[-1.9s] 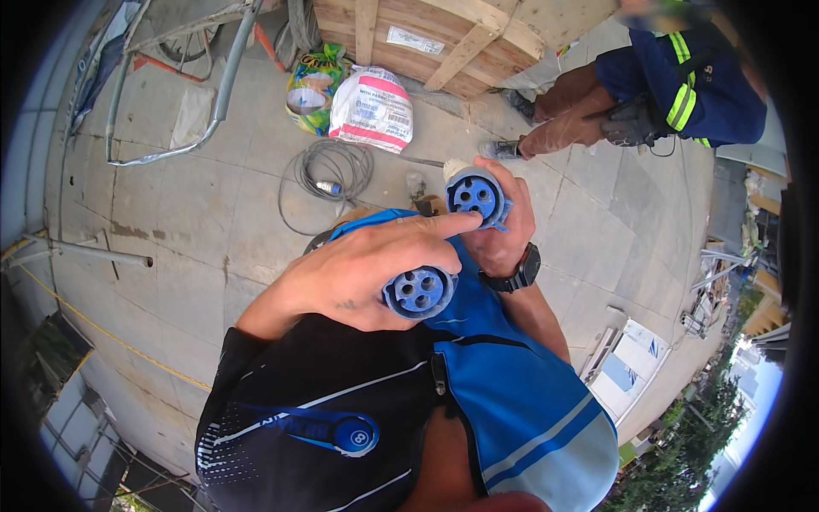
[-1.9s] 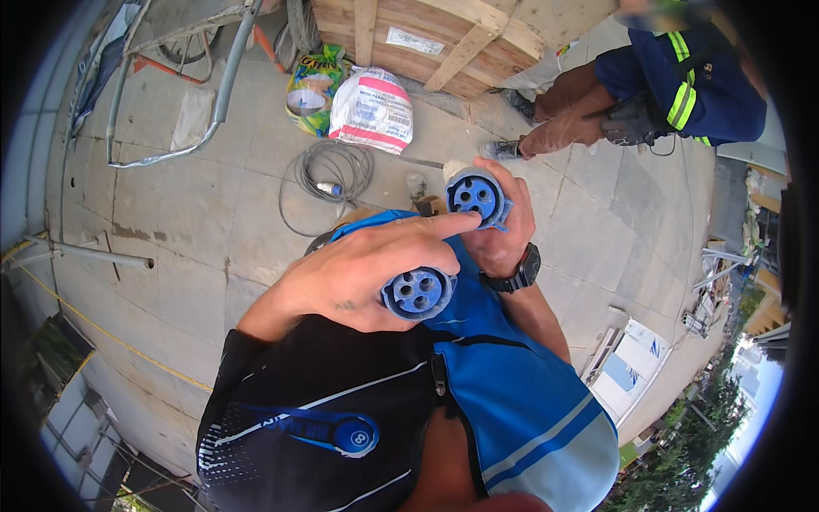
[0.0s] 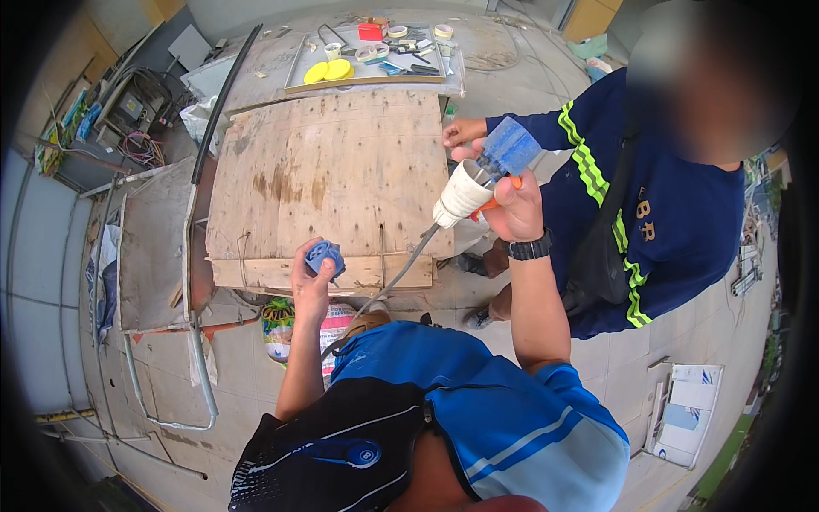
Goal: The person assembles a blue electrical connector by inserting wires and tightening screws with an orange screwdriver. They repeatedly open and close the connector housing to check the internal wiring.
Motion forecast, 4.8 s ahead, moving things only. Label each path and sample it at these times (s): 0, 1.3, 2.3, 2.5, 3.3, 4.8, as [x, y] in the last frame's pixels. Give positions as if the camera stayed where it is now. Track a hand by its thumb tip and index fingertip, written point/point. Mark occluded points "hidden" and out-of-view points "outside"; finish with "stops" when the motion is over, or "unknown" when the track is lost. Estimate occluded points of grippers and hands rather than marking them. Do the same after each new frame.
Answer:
large blue connector housing: [509, 148] [393, 132] [344, 116] [338, 112] [371, 182] [355, 172]
small blue connector socket: [325, 260] hidden hidden [330, 159] hidden hidden
white connector cap on gray cable: [462, 195] [415, 176] [372, 139] [366, 136] [401, 193] [381, 183]
orange-handled screwdriver: [496, 198] hidden [481, 91] [460, 103] [422, 132] [383, 98]
left hand: [330, 260]/[318, 242] [359, 113]/[393, 115] [350, 113]/[336, 95] [340, 109]/[337, 92] [362, 148]/[384, 170] [341, 141]/[363, 162]
right hand: [510, 185]/[477, 137] [424, 126]/[409, 144] [553, 29]/[542, 19] [537, 54]/[518, 28] [454, 123]/[479, 78] [390, 67]/[411, 37]

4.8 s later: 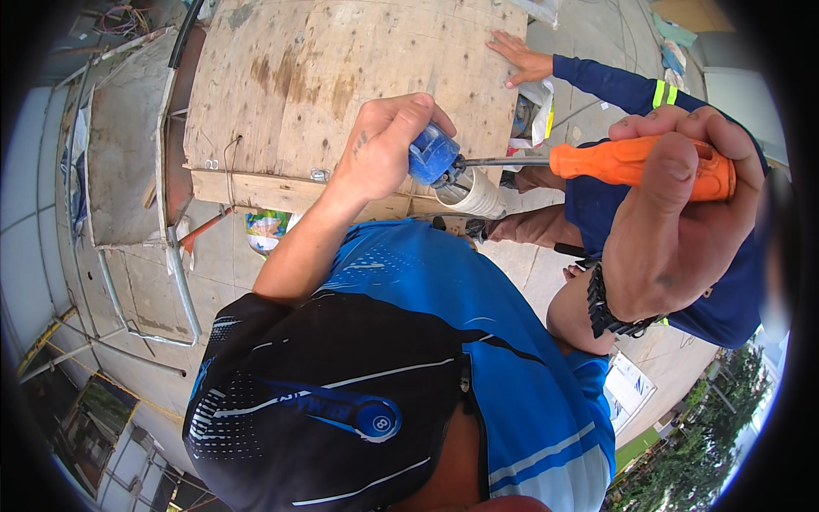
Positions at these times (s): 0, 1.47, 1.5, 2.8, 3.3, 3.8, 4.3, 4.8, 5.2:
large blue connector housing: [434, 156] [424, 141] [421, 137] [370, 126] [392, 158] [400, 150] [384, 137] [376, 131] [382, 129]
white connector cap on gray cable: [472, 195] [469, 178] [466, 174] [422, 176] [438, 200] [432, 207] [428, 196] stops
orange-handled screwdriver: [595, 163] [573, 189] [571, 183] [542, 160] [525, 257] [527, 229] [552, 156] [533, 158] [548, 126]
left hand: [426, 98]/[446, 135] [415, 136]/[437, 108] [402, 125]/[433, 107] [324, 90]/[380, 94] [383, 158]/[409, 125] [379, 108]/[411, 124] [350, 93]/[396, 113] [344, 88]/[392, 106] [344, 90]/[389, 110]
right hand: [663, 151]/[708, 117] [712, 262]/[671, 196] [713, 253]/[669, 192] [622, 198]/[603, 144] [555, 300]/[535, 247] [557, 270]/[551, 224] [594, 202]/[599, 128] [557, 154]/[562, 99] [561, 107]/[580, 51]

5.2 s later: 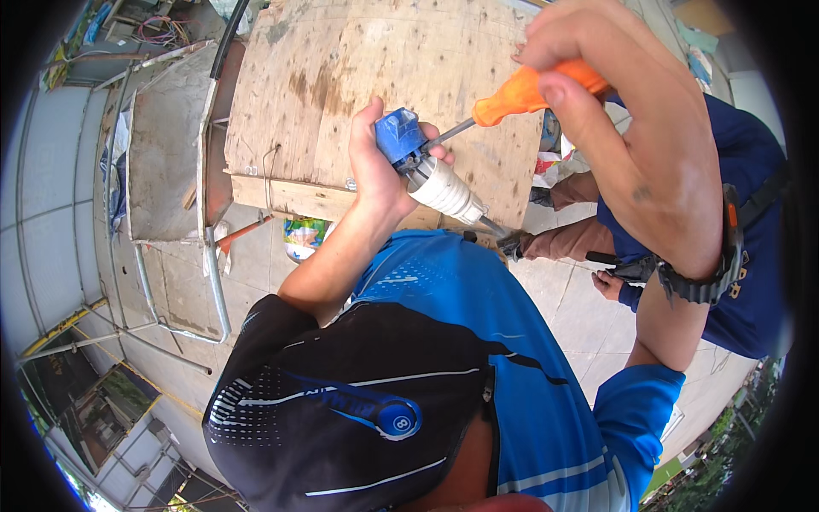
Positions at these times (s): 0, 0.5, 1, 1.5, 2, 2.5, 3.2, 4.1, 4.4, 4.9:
large blue connector housing: [399, 137] [396, 138] [397, 135] [402, 128] [400, 120] [417, 136] [428, 151] [408, 128] stops
white connector cap on gray cable: [445, 192] [441, 193] [441, 188] [442, 182] [429, 176] [436, 193] [443, 200] [441, 176] [441, 172] [438, 170]
orange-handled screwdriver: [512, 100] [536, 109] [519, 121] [542, 118] [535, 186] [511, 204] [522, 223] [498, 122] [486, 110] [466, 125]
left hand: [361, 102]/[405, 119] [360, 100]/[411, 115] [359, 98]/[410, 112] [367, 91]/[404, 102] [361, 86]/[402, 96] [389, 100]/[422, 115] [414, 110]/[437, 126] [376, 95]/[417, 108] [373, 94]/[412, 108] [365, 92]/[410, 104]
right hand: [515, 78]/[533, 29] [614, 118]/[591, 91] [600, 130]/[581, 101] [601, 96]/[599, 79] [580, 229]/[562, 180] [550, 254]/[527, 195] [552, 256]/[523, 207] [545, 144]/[556, 87] [554, 112]/[533, 72] [541, 148]/[552, 123]

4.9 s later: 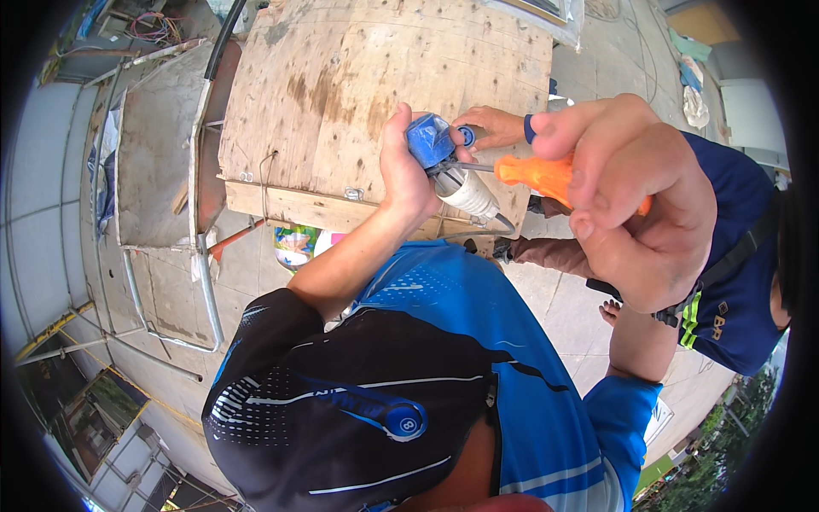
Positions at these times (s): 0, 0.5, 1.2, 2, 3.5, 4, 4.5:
large blue connector housing: [430, 142] [368, 92] [360, 97] [381, 97] [343, 100] [377, 118] [402, 138]
white connector cap on gray cable: [466, 192] [452, 189] [443, 104] stops
orange-handled screwdriver: [537, 174] [539, 182] [540, 188] [539, 113] [469, 133] [505, 191] [498, 222]
left hand: [396, 103]/[440, 120] [322, 76]/[362, 74] [324, 70]/[365, 65] [337, 56]/[390, 64] [302, 67]/[345, 64] [339, 75]/[380, 80] [366, 102]/[409, 105]
right hand: [599, 206]/[621, 192] [459, 227]/[492, 206] [617, 122]/[591, 103] unknown

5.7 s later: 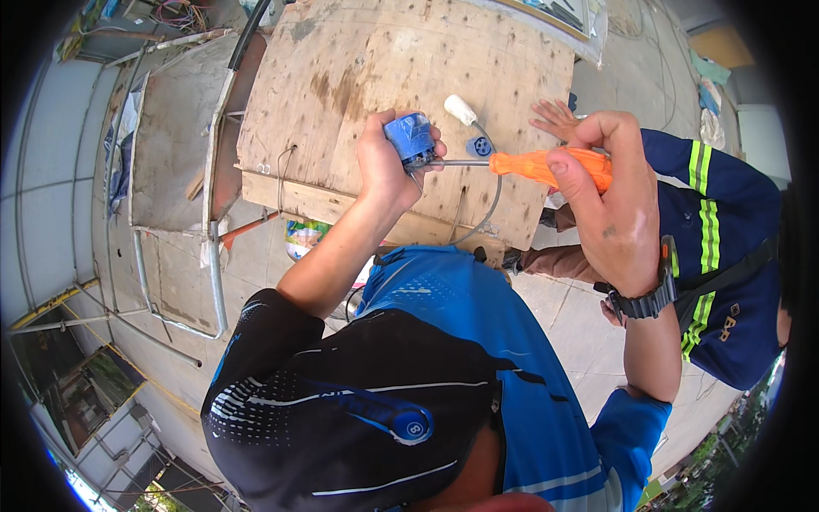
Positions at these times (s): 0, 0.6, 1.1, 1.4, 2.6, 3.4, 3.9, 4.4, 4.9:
large blue connector housing: [411, 140] [415, 149] [415, 144] [413, 142] [396, 131] [406, 111] [406, 107] [436, 91] [452, 94]
orange-handled screwdriver: [522, 165] [516, 127] [502, 93] [495, 73] [494, 71] [576, 33] [613, 20] [511, 138] [528, 203]
left hand: [387, 112]/[422, 115] [396, 126]/[430, 130] [399, 124]/[437, 126] [398, 122]/[434, 125] [367, 102]/[415, 109] [366, 81]/[421, 91] [343, 70]/[421, 79] [367, 70]/[417, 57] [424, 77]/[447, 37]
right hand: [554, 161]/[580, 137] [578, 106]/[548, 39] [551, 47]/[531, 14] [537, 15]/outside outside unknown

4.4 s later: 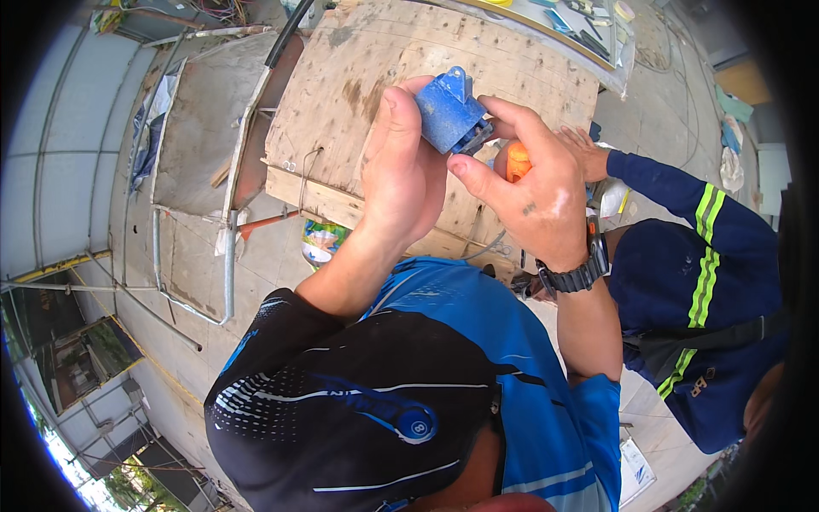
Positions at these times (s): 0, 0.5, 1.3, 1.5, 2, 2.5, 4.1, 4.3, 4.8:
large blue connector housing: [452, 114] [465, 118] [444, 130] [433, 129] [431, 136] [443, 161] [492, 166] [492, 168] [472, 160]
orange-handled screwdriver: [516, 161] [526, 221] [521, 197] [524, 234] [536, 217] [520, 238] [602, 288] [613, 298] [641, 290]
left hand: [392, 90]/[439, 81] [438, 103]/[466, 65] [395, 118]/[435, 75] [391, 136]/[420, 69] [371, 120]/[428, 81] [464, 248]/[402, 58] [533, 214]/[495, 107] [533, 215]/[494, 108] [522, 213]/[471, 100]
right hand: [460, 160]/[489, 110] [498, 138]/[477, 129] [466, 184]/[487, 147] [508, 176]/[500, 169] [497, 188]/[501, 186] [520, 170]/[507, 169] [702, 485]/[644, 438] unknown

